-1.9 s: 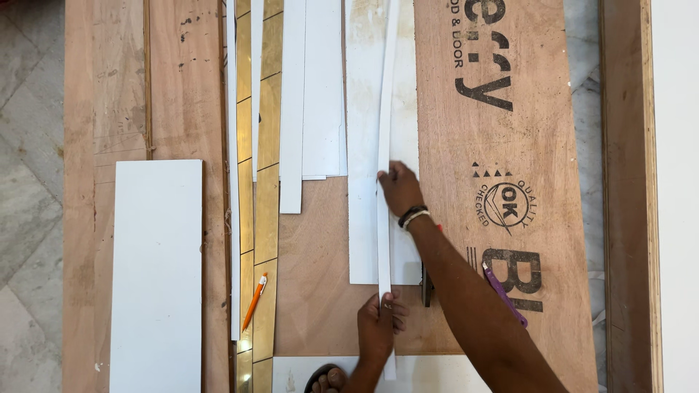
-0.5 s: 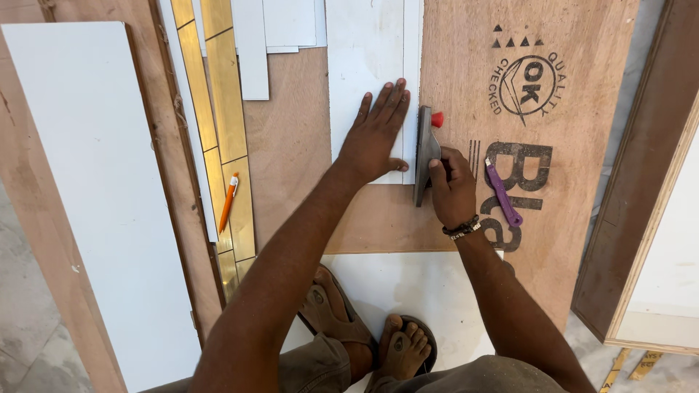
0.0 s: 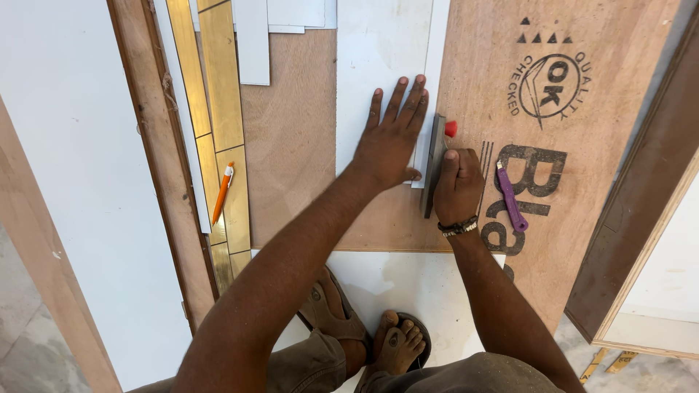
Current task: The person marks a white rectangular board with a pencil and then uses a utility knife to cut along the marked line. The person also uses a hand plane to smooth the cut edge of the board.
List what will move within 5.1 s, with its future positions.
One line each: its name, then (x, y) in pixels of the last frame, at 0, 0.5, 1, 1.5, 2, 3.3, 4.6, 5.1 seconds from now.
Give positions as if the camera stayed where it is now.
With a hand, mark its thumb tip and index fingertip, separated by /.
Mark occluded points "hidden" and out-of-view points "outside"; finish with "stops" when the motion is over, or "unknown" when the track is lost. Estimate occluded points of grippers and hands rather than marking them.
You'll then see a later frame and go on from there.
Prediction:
thin white laminate strip: (436, 66) (421, 46) (443, 13) (449, 22) outside (427, 63) (430, 54) outside
metal hand plane with red knob: (437, 163) (453, 47) (436, 148) (444, 136) (440, 147) (460, 63) (466, 75) (494, 23)
left hand: (416, 178)/(424, 93) (415, 175)/(422, 93) (415, 169)/(426, 84) (422, 168)/(430, 95) (422, 162)/(429, 91) (426, 162)/(430, 92) (432, 163)/(441, 95) (442, 146)/(454, 55)
right hand: (453, 152)/(446, 162) (472, 44)/(463, 58) (456, 139)/(448, 150) (462, 126)/(452, 123) (458, 124)/(455, 109) (474, 58)/(465, 68) (482, 64)/(477, 74) outside/(509, 11)

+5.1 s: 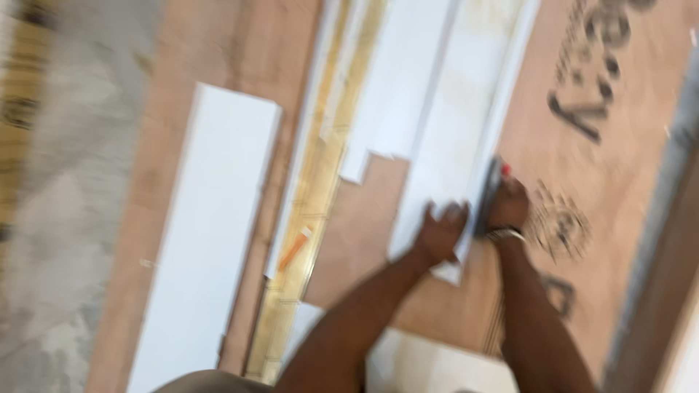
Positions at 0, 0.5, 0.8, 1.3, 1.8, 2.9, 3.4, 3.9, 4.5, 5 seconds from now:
thin white laminate strip: (507, 98) (529, 12) (524, 78) (524, 78) (524, 78) outside outside outside outside outside
metal hand plane with red knob: (490, 195) (486, 210) (486, 229) (478, 241) (489, 229) (535, 166) stops
left hand: (455, 267)/(466, 209) (460, 261)/(465, 235) (451, 200)/(450, 181) (424, 227)/(456, 153) (426, 230)/(456, 144) (548, 37)/outside (562, 4)/outside (562, 11)/outside (533, 87)/(524, 37) outside
right hand: (504, 185)/(498, 191) (505, 179)/(505, 191) (508, 197)/(506, 209) (502, 231)/(495, 240) (489, 229)/(485, 238) (492, 172)/(496, 172) (487, 169)/(491, 171) stops

